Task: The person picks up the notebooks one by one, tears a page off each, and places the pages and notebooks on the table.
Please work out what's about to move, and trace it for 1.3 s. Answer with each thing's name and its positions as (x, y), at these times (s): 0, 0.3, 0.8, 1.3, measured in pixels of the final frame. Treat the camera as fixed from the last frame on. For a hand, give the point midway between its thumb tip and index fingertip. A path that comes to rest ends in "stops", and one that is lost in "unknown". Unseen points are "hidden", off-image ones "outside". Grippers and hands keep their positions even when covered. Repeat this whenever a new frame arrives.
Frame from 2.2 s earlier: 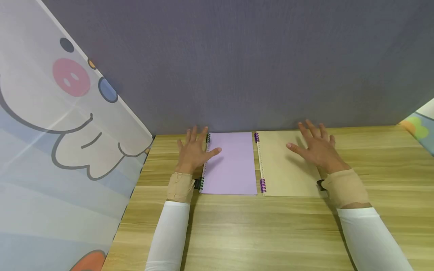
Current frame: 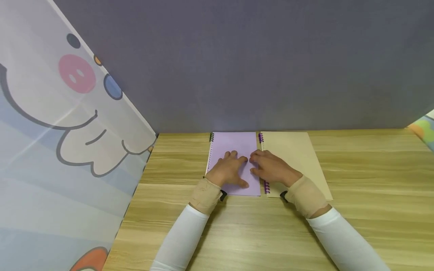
left hand: (248, 174) (252, 178) (254, 189) (252, 186)

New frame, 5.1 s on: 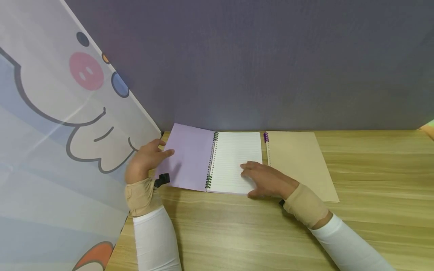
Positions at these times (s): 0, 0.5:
left hand: (165, 149) (184, 149)

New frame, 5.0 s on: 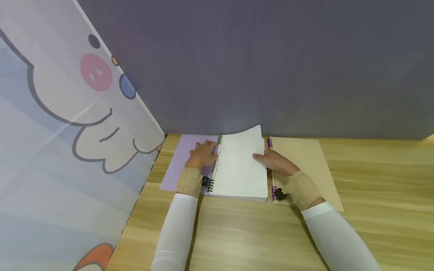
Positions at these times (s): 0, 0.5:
right hand: (261, 155) (259, 164)

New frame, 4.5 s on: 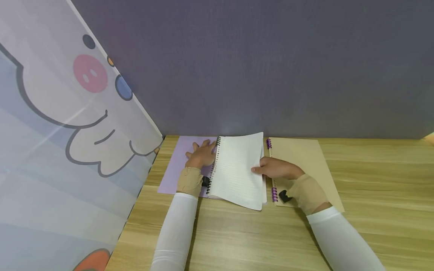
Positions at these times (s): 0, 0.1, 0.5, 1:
right hand: (259, 175) (259, 177) (258, 179) (262, 189)

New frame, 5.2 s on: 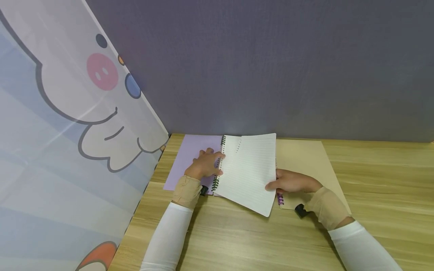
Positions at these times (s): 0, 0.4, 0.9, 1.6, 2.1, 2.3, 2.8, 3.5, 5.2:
white lined notebook page: (252, 172) (252, 172) (253, 171) (254, 170) (255, 169) (256, 170) (256, 172) (250, 169) (234, 224)
left hand: (223, 166) (223, 166) (223, 166) (223, 166) (223, 166) (223, 166) (223, 165) (223, 164) (193, 159)
right hand: (267, 189) (267, 188) (269, 188) (270, 188) (270, 187) (271, 185) (273, 184) (269, 177) (251, 205)

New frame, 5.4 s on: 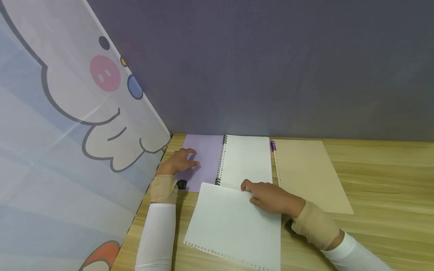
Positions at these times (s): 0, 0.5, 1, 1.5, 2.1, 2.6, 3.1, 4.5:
left hand: (195, 159) (195, 159) (195, 159) (197, 158) (213, 177) (215, 186) (216, 188) (206, 180)
right hand: (248, 199) (245, 203) (247, 202) (253, 200) (255, 196) stops

